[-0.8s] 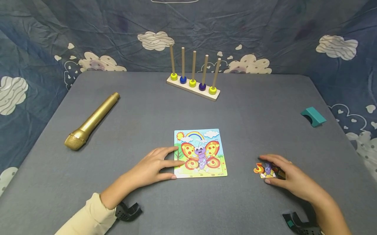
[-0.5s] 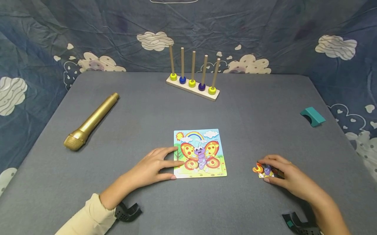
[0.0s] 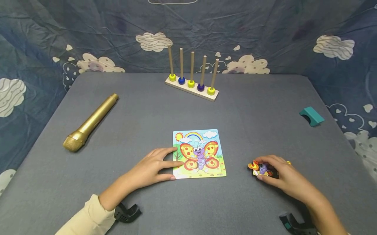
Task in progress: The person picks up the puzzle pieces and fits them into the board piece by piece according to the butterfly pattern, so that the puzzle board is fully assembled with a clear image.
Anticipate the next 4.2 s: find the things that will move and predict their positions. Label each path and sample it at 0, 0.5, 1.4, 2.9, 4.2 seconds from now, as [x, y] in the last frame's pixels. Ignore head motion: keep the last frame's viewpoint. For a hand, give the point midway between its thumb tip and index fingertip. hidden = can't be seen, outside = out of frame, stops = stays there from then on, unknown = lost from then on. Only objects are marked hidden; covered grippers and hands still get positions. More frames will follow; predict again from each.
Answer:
puzzle piece with purple butterfly body: [261, 169] [233, 169] [199, 165] stops
left hand: [186, 170] [186, 170] [193, 172] stops
right hand: [259, 168] [233, 169] [200, 167] [283, 158] [288, 170]

